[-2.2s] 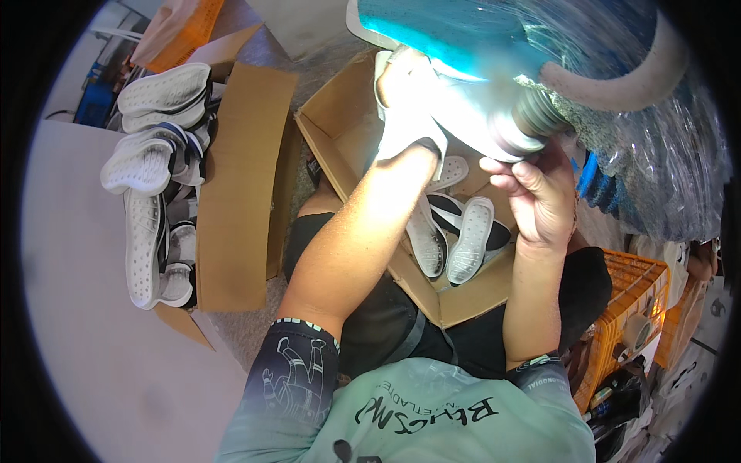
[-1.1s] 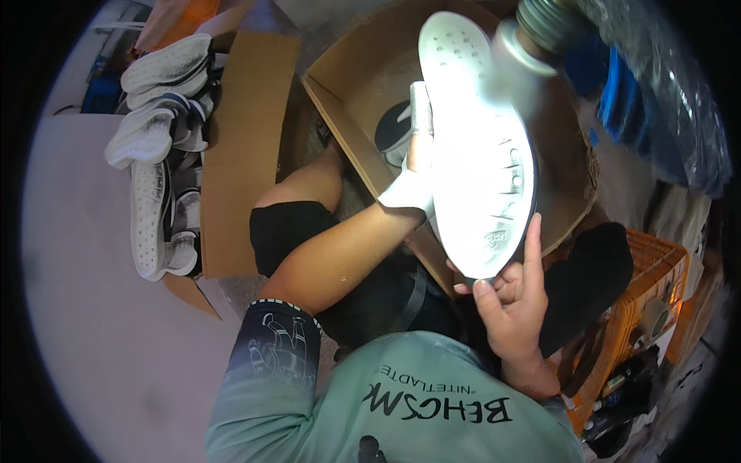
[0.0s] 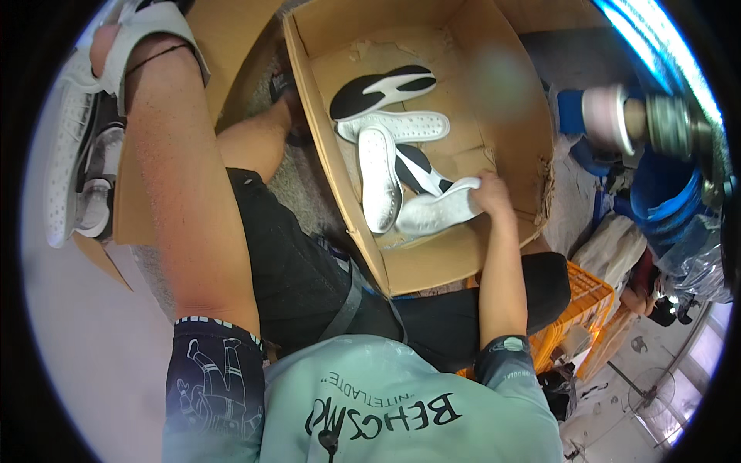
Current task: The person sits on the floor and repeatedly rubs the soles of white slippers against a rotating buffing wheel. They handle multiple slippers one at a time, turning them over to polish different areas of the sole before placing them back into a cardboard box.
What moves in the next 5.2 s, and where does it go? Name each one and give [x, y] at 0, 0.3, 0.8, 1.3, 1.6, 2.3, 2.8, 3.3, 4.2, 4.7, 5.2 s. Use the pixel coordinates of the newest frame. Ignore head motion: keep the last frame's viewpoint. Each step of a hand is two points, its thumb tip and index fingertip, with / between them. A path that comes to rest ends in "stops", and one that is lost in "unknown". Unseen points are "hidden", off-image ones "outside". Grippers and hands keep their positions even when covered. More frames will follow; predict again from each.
white slipper sole with dark trim: [113, 25] [116, 20] [120, 12] [125, 4] stops
white slipper sole with dark trim: [442, 207] [492, 184] [439, 243] [552, 255] [601, 284] [609, 294] [604, 238] [613, 252] [558, 206] [554, 112] [575, 196]
left hand: [117, 18]/[135, 1] outside [459, 111]/[475, 107] [506, 54]/[535, 92] [534, 65]/[588, 125] [560, 87]/[592, 113] [529, 43]/[602, 104] [555, 68]/[615, 120] [520, 70]/[545, 73] [591, 99]/[587, 42] [569, 108]/[574, 67]
right hand: [476, 191]/[478, 179] [526, 235]/[534, 212] [472, 306]/[468, 249] [571, 265]/[548, 196] [602, 298]/[566, 226] [612, 299]/[561, 223] [593, 238]/[599, 185] [609, 243]/[611, 188] [588, 168]/[586, 132] [600, 106]/[596, 92] [548, 290]/[568, 259]

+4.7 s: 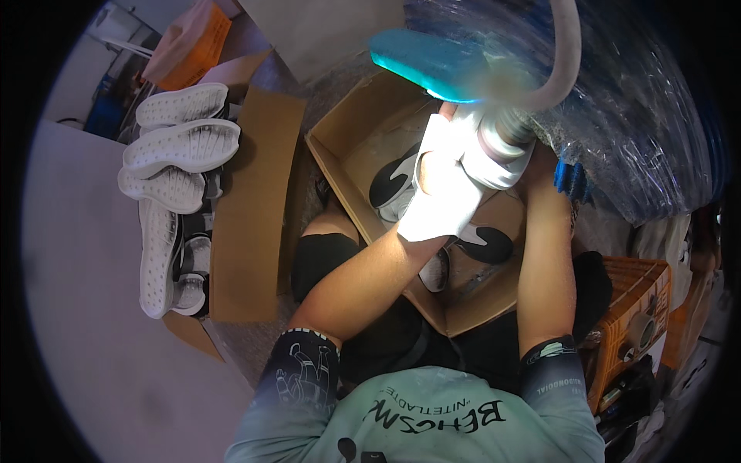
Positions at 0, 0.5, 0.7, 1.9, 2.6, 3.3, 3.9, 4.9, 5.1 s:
white slipper sole with dark trim: [492, 148] [531, 200] [512, 231] [457, 122] [453, 227] [263, 72] [177, 108] stops
white slipper sole with black tread: [477, 240] [477, 240] [477, 240] [477, 240] [477, 240] [477, 240] [466, 245] [509, 256] [516, 265]
left hand: [485, 134]/[476, 86] [488, 144]/[481, 110] [492, 156]/[487, 126] [416, 71]/[422, 70] [371, 141]/[411, 134] [253, 114]/[233, 98] [300, 127]/[290, 110] [443, 131]/[494, 144] [459, 164]/[498, 139]
right hand: [554, 107]/[550, 95] [568, 289]/[586, 255] [514, 346]/[541, 296] [499, 171]/[498, 133] [491, 327]/[513, 266] [473, 208]/[486, 195] [490, 253]/[494, 241] [553, 272]/[561, 228] [582, 247]/[544, 224]

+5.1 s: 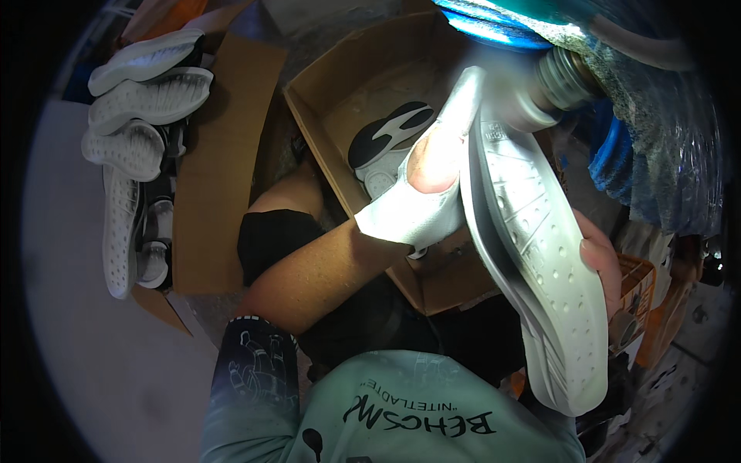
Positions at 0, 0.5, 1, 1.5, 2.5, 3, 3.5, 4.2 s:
white slipper sole with black tread: [536, 260] [540, 258] [537, 215] [569, 220] [504, 161] [520, 110] [520, 206] [509, 120]
left hand: [474, 123]/[517, 103] [477, 106]/[516, 93] [446, 64]/[515, 76] [472, 87]/[544, 95] [473, 97]/[474, 54] [506, 97]/[504, 59] [483, 103]/[509, 80] [494, 45]/[499, 29]
right hand: [597, 244]/[555, 210] [601, 247]/[547, 211] [586, 193]/[564, 172] [593, 181]/[571, 152] [550, 148]/[548, 121] [587, 132]/[586, 119] [511, 332]/[535, 277] [576, 189]/[545, 156]

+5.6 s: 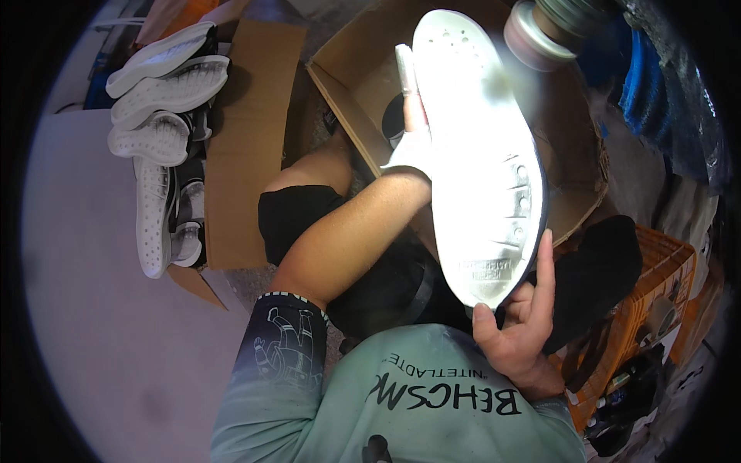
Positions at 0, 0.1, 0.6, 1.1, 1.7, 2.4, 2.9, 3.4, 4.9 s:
white slipper sole with black tread: [480, 162] [482, 169] [492, 139] [569, 102] [503, 94] [403, 65] [93, 188] [130, 179] [130, 179]
white slipper sole with dark trim: [450, 207] [450, 207] [450, 207] [450, 207] [450, 207] [450, 207] [450, 207] [431, 163] [567, 231]
left hand: [420, 62]/[492, 64] [401, 49]/[468, 49] [359, 41]/[405, 30] [473, 47]/[496, 25] [450, 25]/outside [392, 86]/[398, 75] [131, 141]/[124, 148] [434, 90]/[422, 61] [480, 53]/[536, 41]
right hand: [481, 307]/[545, 232] [495, 319]/[554, 244] [590, 254]/[583, 201] [662, 177]/[670, 161] [601, 201]/[596, 163] [472, 157]/[473, 118] [465, 195]/[472, 188] [488, 181]/[492, 169] [645, 218]/[568, 150]

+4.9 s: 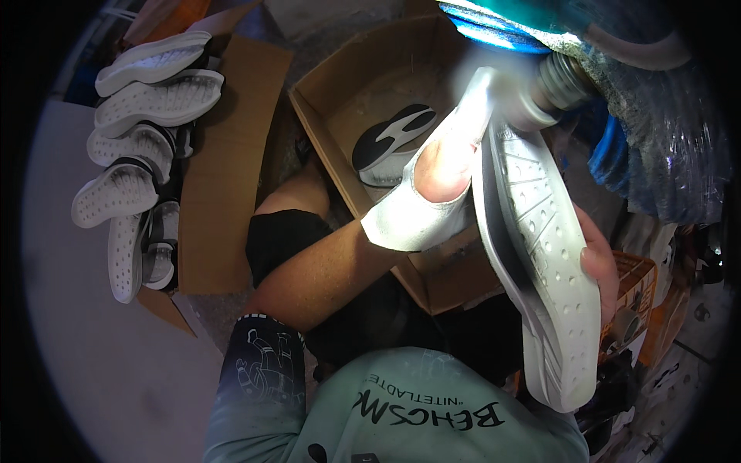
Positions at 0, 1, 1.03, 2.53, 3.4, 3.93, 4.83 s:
white slipper sole with dark trim: [538, 260] [575, 212] [574, 213] [523, 108] [526, 178] [490, 94] [456, 111]
left hand: [478, 112]/[522, 100] [483, 77]/[545, 99] [484, 78]/[546, 99] [467, 64]/[493, 51] [503, 104]/[513, 76] [458, 29]/[462, 20] [454, 90]/[472, 77]
right hand: [604, 245]/[539, 192] [593, 212]/[595, 167] [594, 213]/[596, 167] [585, 102]/[570, 76] [540, 290]/[552, 217] [547, 160]/[529, 127] [527, 239]/[535, 177]

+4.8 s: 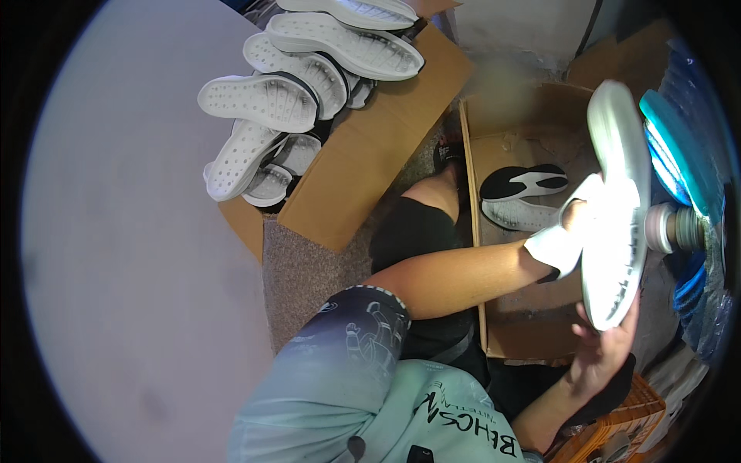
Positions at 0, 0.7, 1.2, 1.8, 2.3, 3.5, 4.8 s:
white slipper sole with dark trim: [616, 206] [297, 42] [278, 61] stops
white slipper sole with dark trim: [521, 215] [521, 215] [520, 220] [592, 298] [626, 321] [676, 309] [677, 268]
left hand: [615, 185]/[629, 181] [319, 53]/[309, 44] [328, 70]/[362, 77] [575, 211]/[581, 201] [633, 209]/[647, 217] [637, 189]/[668, 222] [623, 194]/[633, 160]
right hand: [611, 324]/[631, 280] [563, 223]/[571, 210] [551, 242]/[560, 237] [562, 338]/[576, 304] [645, 346]/[637, 299] [665, 324]/[683, 284] [653, 235]/[648, 203]

